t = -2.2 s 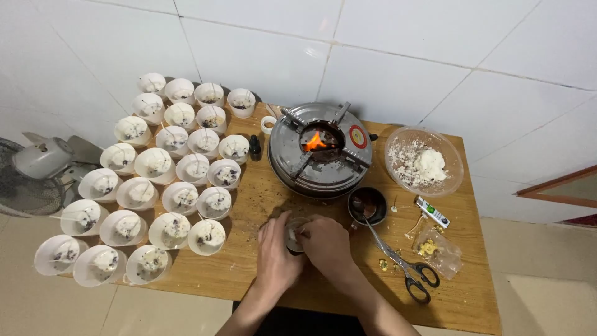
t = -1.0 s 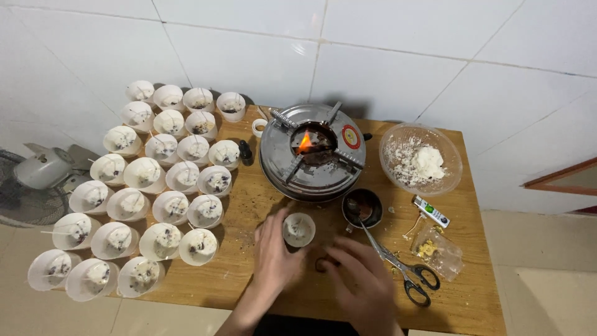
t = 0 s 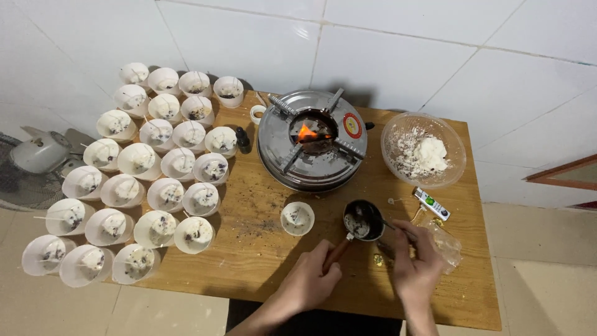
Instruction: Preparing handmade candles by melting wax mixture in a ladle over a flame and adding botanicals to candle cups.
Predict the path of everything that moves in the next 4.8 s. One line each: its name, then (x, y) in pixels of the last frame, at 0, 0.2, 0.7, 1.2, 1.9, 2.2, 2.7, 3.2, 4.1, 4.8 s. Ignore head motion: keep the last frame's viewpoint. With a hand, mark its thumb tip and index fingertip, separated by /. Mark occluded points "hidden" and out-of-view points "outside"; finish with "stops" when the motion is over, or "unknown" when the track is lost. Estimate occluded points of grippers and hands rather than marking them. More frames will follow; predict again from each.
metal ladle with wooden handle: (363, 221) (364, 226) (295, 205) (281, 201) (284, 203) (287, 204) (289, 204) (288, 204) (284, 201) (330, 232)
metal spoon: (382, 224) (387, 226) (319, 201) (311, 204) (318, 209) (321, 209) (326, 212) (322, 217) (318, 229) (338, 271)
left hand: (338, 266)/(335, 262) (335, 270)/(331, 262) (269, 254)/(265, 239) (257, 251)/(250, 236) (257, 255)/(249, 237) (257, 256)/(251, 238) (255, 257)/(251, 237) (253, 256)/(249, 236) (253, 254)/(246, 235) (292, 279)/(299, 270)
right hand: (401, 230)/(397, 221) (419, 252)/(414, 237) (354, 222)/(348, 213) (339, 218)/(333, 210) (344, 224)/(337, 217) (348, 223)/(340, 216) (348, 215)/(340, 212) (353, 222)/(346, 220) (353, 235)/(344, 231) (444, 274)/(430, 265)

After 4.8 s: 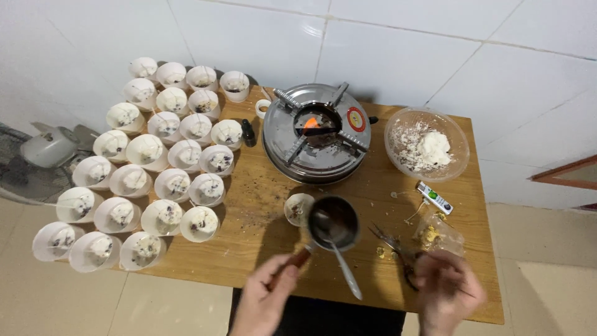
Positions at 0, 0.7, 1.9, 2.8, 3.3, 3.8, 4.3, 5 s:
white paper candle cup: (298, 209) (298, 209) (300, 211) (275, 212) (275, 214) (285, 217) stops
metal ladle with wooden handle: (333, 224) (367, 188) (366, 191) (366, 191) (367, 193) (380, 182) (381, 178) (384, 166)
metal spoon: (340, 259) (374, 199) stops
left hand: (295, 269)/(302, 260) (349, 248)/(333, 214) (310, 230)/(283, 188) (288, 226)/(258, 191) (287, 228)/(260, 193) (295, 232)/(269, 195) stops
right hand: (446, 265)/(432, 257) (467, 296)/(441, 284) (384, 282)/(384, 270) (348, 273)/(347, 261) (331, 256)/(338, 230) (345, 244)/(351, 220) (349, 239)/(357, 211) (366, 228)/(377, 204)

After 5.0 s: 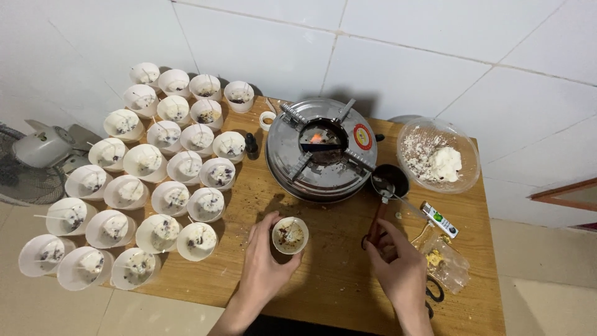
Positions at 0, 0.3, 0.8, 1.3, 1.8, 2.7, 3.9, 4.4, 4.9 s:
white paper candle cup: (290, 236) (292, 236) (297, 237) (302, 240) (303, 240) (307, 242) stops
black-handled scissors: (430, 291) (430, 291) (430, 291) (430, 291) (430, 291) (430, 291) (438, 289) (436, 298) (472, 290)
loose candle wick with metal tab: (401, 220) (401, 220) (418, 236) (411, 238) (405, 239) stops
left hand: (298, 251)/(274, 211) (300, 252)/(276, 212) (304, 253)/(280, 212) (307, 257)/(286, 216) (310, 260)/(287, 216) (312, 257)/(296, 219) (386, 282)/(388, 268) (374, 278)/(380, 272) (380, 284)/(380, 278)
right hand: (370, 247)/(382, 222) (373, 239)/(386, 219) (419, 253)/(425, 240) (401, 224)/(405, 206) (412, 238)/(415, 226) (427, 260)/(433, 249) (417, 313)/(428, 279) (418, 318)/(427, 287) (419, 300)/(420, 281)

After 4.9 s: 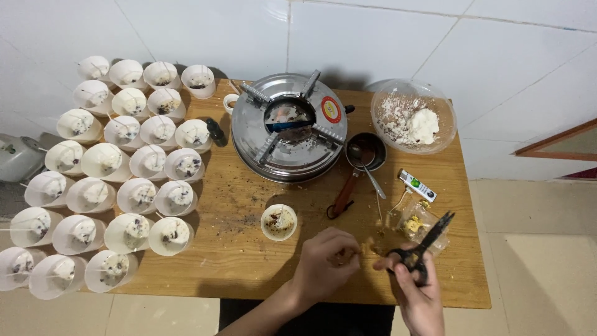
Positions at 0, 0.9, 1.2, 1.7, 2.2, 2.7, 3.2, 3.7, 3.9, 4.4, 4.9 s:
black-handled scissors: (419, 251) (395, 248) (391, 265) (392, 267) (390, 269) (385, 269) (391, 252) (394, 265) (385, 266) (356, 272) (311, 270)
small yellow dried flower: (364, 248) (364, 245) (366, 248) (367, 249) (364, 253) (364, 253) (364, 253) (365, 247) (363, 249) (306, 250) (280, 234)
left hand: (357, 256)/(356, 250) (358, 257)/(354, 249) (357, 257)/(358, 242) (349, 255)/(357, 245) (353, 257)/(355, 249) (360, 262)/(357, 247) (359, 258)/(361, 248) (358, 255)/(356, 244) (357, 260)/(357, 248) (306, 258)/(303, 248) (275, 242)/(273, 231)
right hand: (399, 266)/(400, 248) (371, 255)/(385, 240) (367, 260)/(383, 246) (366, 260)/(382, 247) (364, 263)/(379, 250) (364, 267)/(380, 252) (369, 260)/(383, 244) (371, 259)/(385, 247) (365, 267)/(381, 251) (374, 287)/(354, 256) (316, 295)/(304, 274)

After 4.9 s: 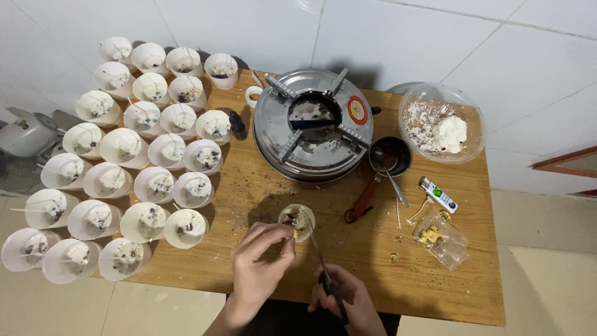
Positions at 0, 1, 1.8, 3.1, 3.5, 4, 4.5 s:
right hand: (328, 298)/(315, 274) (314, 290)/(306, 278) stops

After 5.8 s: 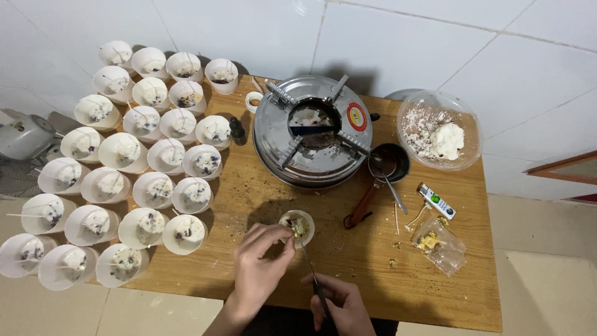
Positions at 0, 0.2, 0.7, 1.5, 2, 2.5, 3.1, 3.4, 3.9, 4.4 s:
white paper candle cup: (298, 227) (298, 227) (298, 227) (298, 227) (298, 227) (295, 230) (320, 238) stops
black-handled scissors: (315, 279) (315, 279) (317, 278) (398, 284) (408, 269) (405, 256) (410, 262) stops
small yellow dried flower: (296, 234) (296, 234) (295, 234) (353, 279) hidden hidden hidden hidden hidden hidden
left hand: (290, 240)/(289, 231) (289, 240)/(288, 232) (289, 241)/(288, 232) (347, 288)/(349, 282) (350, 284)/(346, 273) (306, 251)/(279, 205) (327, 255)/(312, 218) stops
right hand: (314, 296)/(305, 279) (313, 295)/(305, 279) (314, 294)/(305, 280) (394, 304)/(403, 284) (407, 285)/(420, 276) (401, 281)/(407, 270) (326, 241)/(333, 223) (325, 239)/(329, 228) (322, 243)/(327, 226) (335, 237)/(335, 223)

